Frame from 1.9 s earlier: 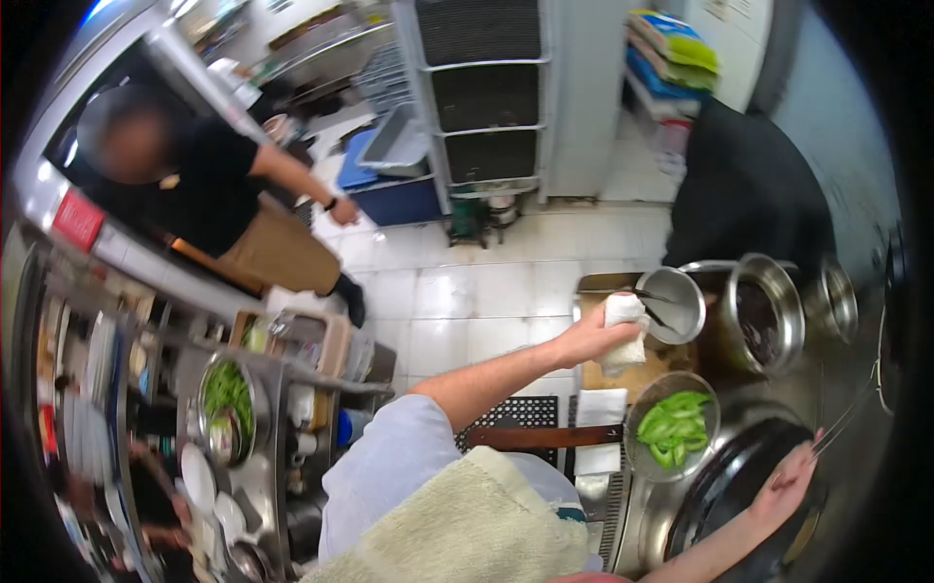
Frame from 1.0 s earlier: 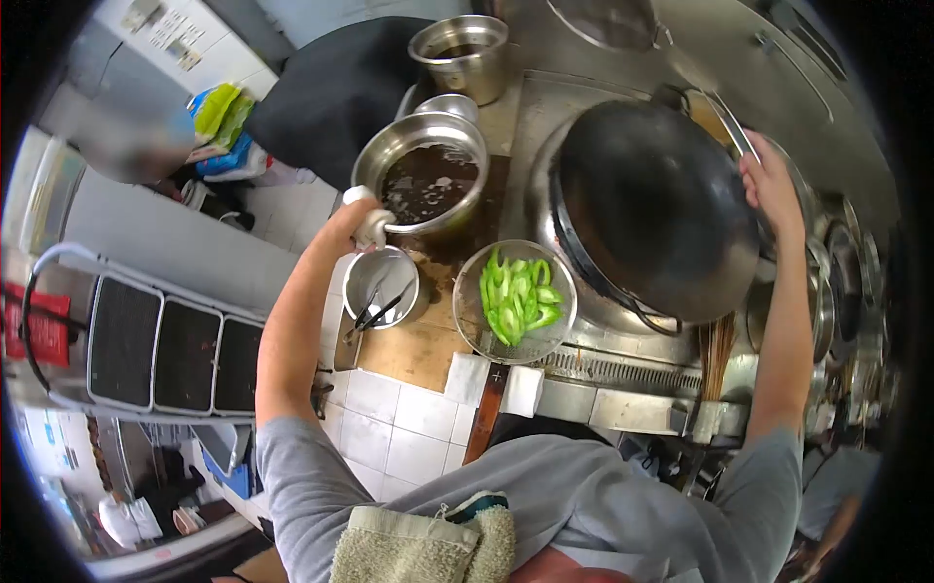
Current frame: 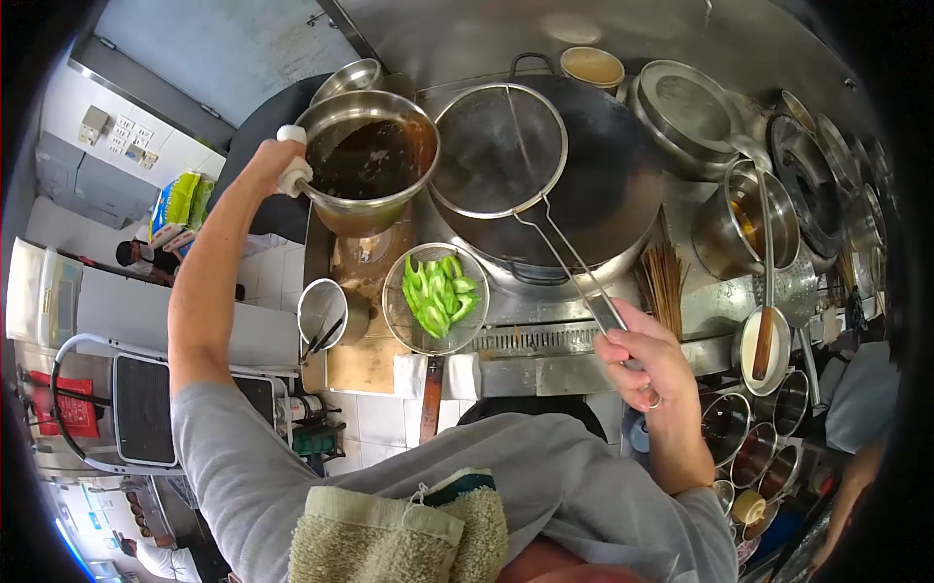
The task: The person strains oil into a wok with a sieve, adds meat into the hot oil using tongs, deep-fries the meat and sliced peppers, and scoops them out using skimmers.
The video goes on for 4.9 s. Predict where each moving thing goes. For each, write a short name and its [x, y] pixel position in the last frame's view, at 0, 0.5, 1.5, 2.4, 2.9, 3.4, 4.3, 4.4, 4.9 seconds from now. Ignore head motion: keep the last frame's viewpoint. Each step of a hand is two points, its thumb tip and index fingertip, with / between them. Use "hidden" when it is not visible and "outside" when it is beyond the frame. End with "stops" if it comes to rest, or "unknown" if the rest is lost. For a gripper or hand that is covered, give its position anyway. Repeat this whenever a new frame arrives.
white folded cloth: [293, 163] [324, 108] [373, 80] [335, 114] [302, 195] [292, 250] [471, 299] [502, 288] [514, 252]
wire-handled mesh sieve: [498, 150] [529, 156] [532, 168] [521, 175] [534, 163] [362, 152] [594, 142] [603, 144] [645, 184]
large steel oil pot: [366, 154] [400, 133] [416, 127] [394, 139] [355, 190] [325, 228] hidden hidden hidden
left hand: [304, 149]/[303, 154] [338, 98]/[329, 102] [382, 77]/[368, 65] [343, 107]/[331, 100] [304, 192]/[302, 197] [289, 245]/[294, 244] [470, 279]/[493, 280] [493, 271]/[521, 275] [529, 257]/[537, 249]
right hand: [617, 336]/[591, 302] [643, 347]/[617, 311] [635, 357]/[613, 326] [620, 367]/[602, 329] [635, 358]/[614, 324] [440, 322]/[429, 290] [577, 380]/[590, 370] [585, 405]/[599, 388] [623, 428]/[642, 404]

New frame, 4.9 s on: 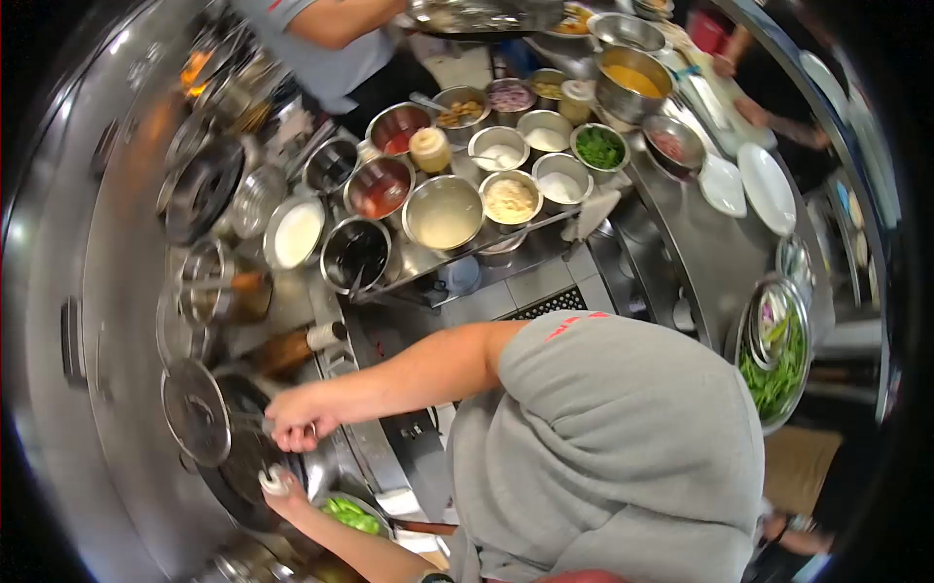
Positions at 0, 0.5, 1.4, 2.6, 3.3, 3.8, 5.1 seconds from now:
white folded cloth: [273, 480] [390, 519] [386, 489] stops
wire-handled mesh sieve: [196, 412] [260, 576] hidden outside stops
small steel meat bowl: [673, 144] [677, 145] [685, 147] [449, 491] outside outside [330, 534]
metal tongs with black grips: outside outside outside outside [373, 554] [341, 512] [296, 526]
sliced meat: [670, 144] [675, 147] [683, 151] [444, 496] outside outside [337, 539]
left hand: [270, 472]/[266, 465] [382, 511]/[364, 512] [372, 482]/[374, 498] [456, 541]/[455, 538] outside outside [363, 559]/[355, 557]
right hand: [275, 442]/[265, 427] [318, 582]/outside [708, 132]/[704, 131] [441, 472]/[440, 462] outside [379, 517]/[367, 512] [279, 520]/[273, 523]

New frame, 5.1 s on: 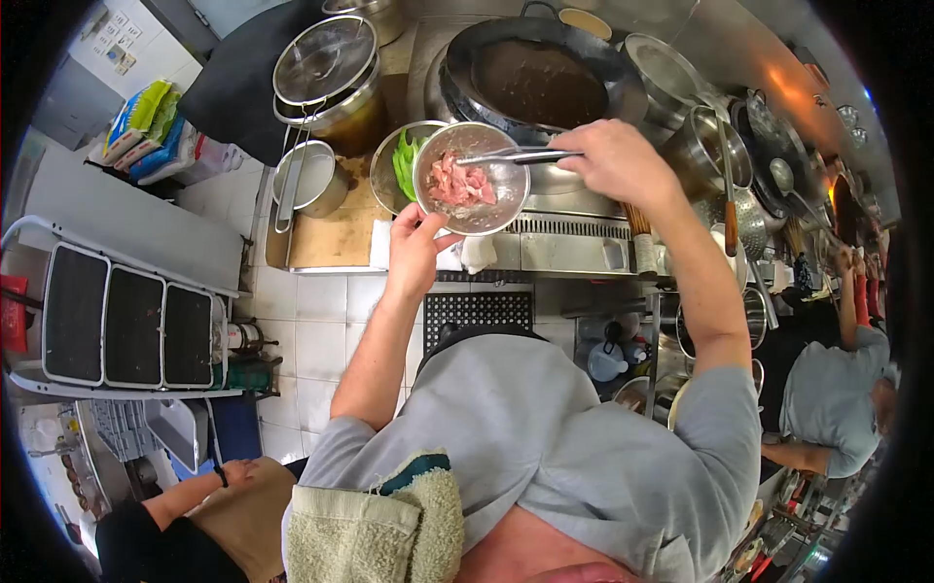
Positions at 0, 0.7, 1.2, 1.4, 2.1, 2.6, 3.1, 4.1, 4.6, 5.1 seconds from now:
small steel meat bowl: [471, 178] [472, 116] [473, 107] [457, 133] [501, 120] [504, 106] [465, 129] [477, 119] [514, 116] [478, 128]
metal tongs with black grips: [518, 156] [563, 51] [567, 4] [544, 56] [556, 93] [590, 46] [574, 79] [603, 89] [553, 98] [582, 65]
sliced meat: [460, 181] [471, 117] [473, 118] [458, 143] [499, 123] [500, 112] [463, 137] [475, 130] [507, 122] [483, 137]
left hand: [440, 216]/[445, 206] [452, 152]/[456, 143] [458, 135]/[458, 125] [441, 163]/[440, 150] [470, 158]/[478, 150] [487, 139]/[492, 127] [448, 163]/[447, 153] [461, 152]/[463, 140] [491, 150]/[489, 156] [458, 160]/[459, 151]
right hand: [570, 167]/[559, 147] [614, 71]/[606, 59] [610, 19]/[604, 8] [575, 57]/[571, 53] [608, 114]/[603, 97] [634, 62]/[627, 49] [604, 84]/[603, 81] [628, 97]/[627, 91] [600, 115]/[591, 98] [612, 76]/[607, 70]

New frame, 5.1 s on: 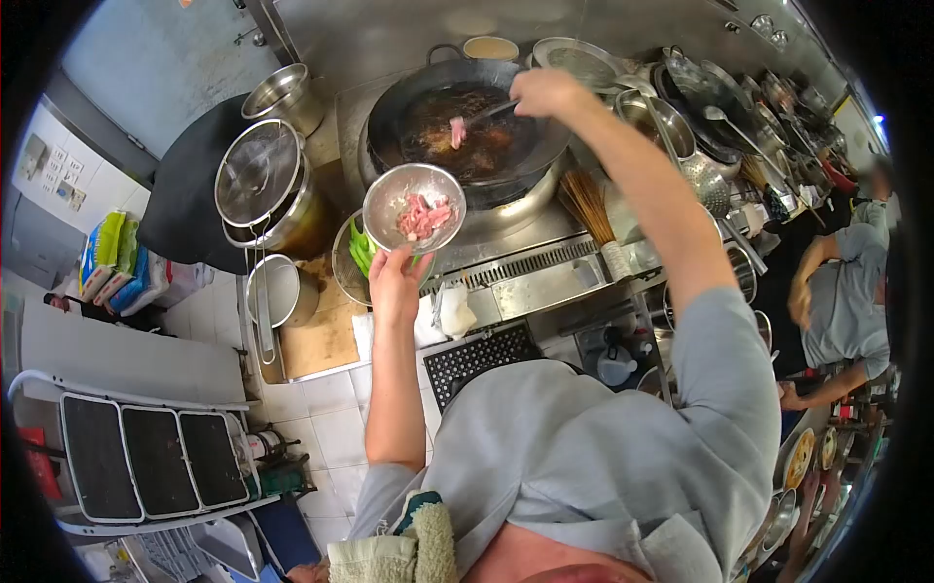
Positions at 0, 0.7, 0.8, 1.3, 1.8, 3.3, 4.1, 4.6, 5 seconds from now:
small steel meat bowl: [414, 210] [431, 183] [437, 182] [411, 202] [417, 194] [404, 198] [425, 179] [411, 187] [398, 202]
metal tongs with black grips: [492, 111] [489, 155] [480, 177] [494, 110] [472, 133] [477, 94] [472, 145] [484, 106] [528, 118]
sliced meat: [422, 217] [446, 186] [443, 184] [415, 210] [429, 197] [427, 206] [442, 181] [422, 197] [479, 129]
left hand: [405, 248]/[403, 238] [423, 221]/[425, 218] [430, 221]/[432, 218] [407, 237]/[405, 227] [408, 236]/[406, 241] [397, 232]/[400, 228] [420, 222]/[419, 223] [410, 225]/[410, 222] [393, 242]/[393, 233]
right hand: [526, 107]/[519, 101] [530, 158]/[525, 139] [518, 176]/[510, 157] [529, 106]/[529, 96] [526, 132]/[514, 110] [519, 85]/[515, 75] [524, 139]/[516, 125] [526, 104]/[518, 92] [554, 116]/[554, 112]

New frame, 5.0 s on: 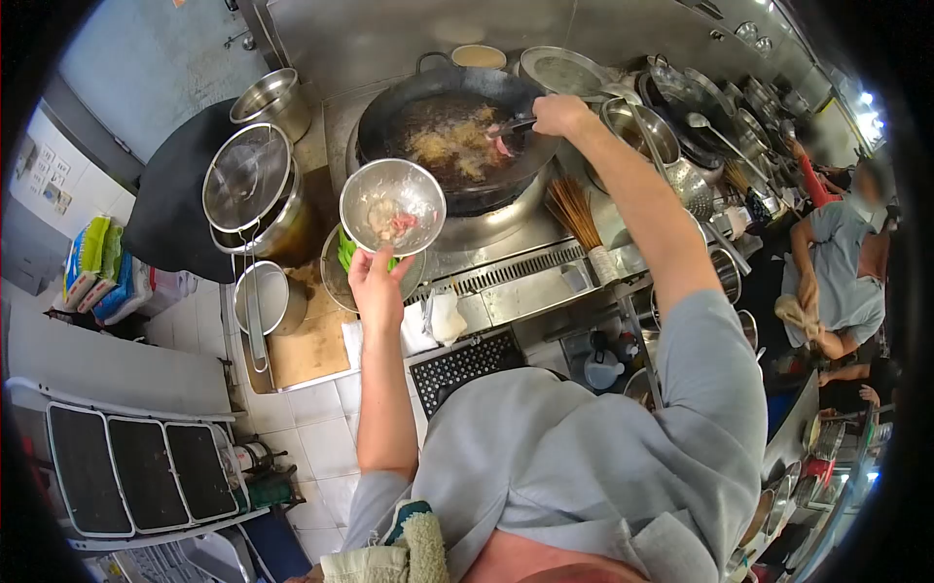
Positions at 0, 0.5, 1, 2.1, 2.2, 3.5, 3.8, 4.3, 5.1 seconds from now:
small steel meat bowl: [393, 207] [386, 218] [418, 204] [459, 185] [460, 182] [646, 352] [693, 541] outside outside
metal tongs with black grips: [518, 125] [518, 82] [505, 139] [505, 164] [521, 181] [696, 349] [723, 522] outside [648, 386]
left hand: [387, 247]/[387, 238] [382, 255]/[384, 247] [414, 243]/[414, 239] [450, 232]/[443, 218] [446, 229]/[446, 225] [588, 355]/[594, 335] [667, 513]/[676, 506] outside [573, 473]/[578, 465]
right hand: [544, 123]/[544, 120] [552, 96]/[559, 97] [550, 146]/[541, 133] [562, 165]/[561, 157] [577, 177]/[576, 167] [709, 411]/[695, 393] [693, 574]/[695, 555] outside [644, 442]/[644, 421]

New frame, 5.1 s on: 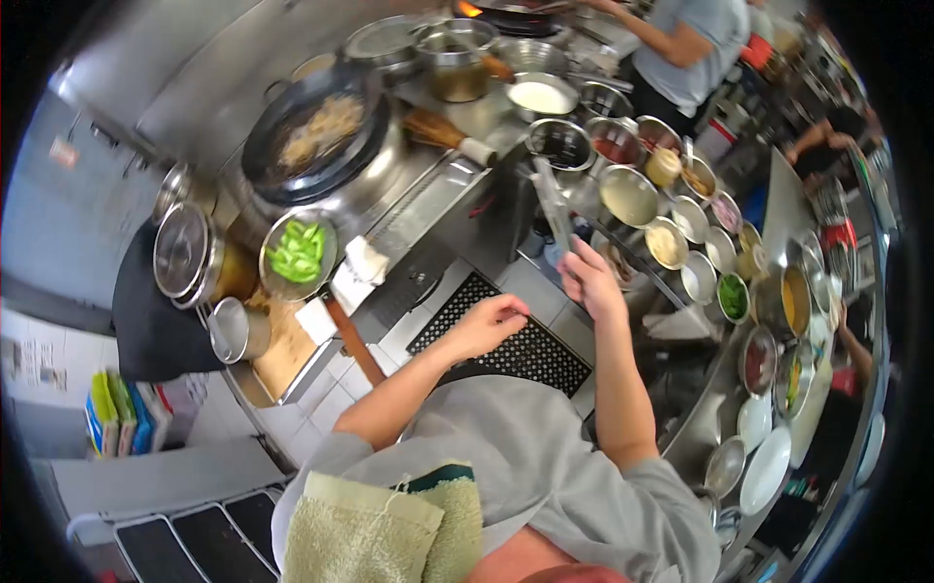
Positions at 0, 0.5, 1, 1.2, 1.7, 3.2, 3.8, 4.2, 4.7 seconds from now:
metal tongs with black grips: [555, 211] [426, 197] [418, 180] [365, 215] [249, 331] [236, 336] stops
wooden-handled steel ladle: [470, 47] [470, 47] [470, 47] [470, 47] [470, 47] [459, 40] [463, 45] [424, 58] [384, 121]
left hand: [523, 322]/[527, 314] [349, 337]/[349, 328] [390, 289]/[392, 280] [410, 236]/[415, 232] [284, 346]/[275, 347] [351, 384]/[340, 387] [375, 245]/[366, 236] [374, 219]/[366, 211] [367, 221]/[361, 212]
right hand: [569, 253]/[563, 238] [447, 201]/[439, 180] [451, 192]/[442, 170] [417, 227]/[402, 189] [462, 241]/[447, 223] [478, 41]/[505, 33] [481, 67]/[486, 56] [436, 68]/[432, 66] [383, 123]/[390, 120]

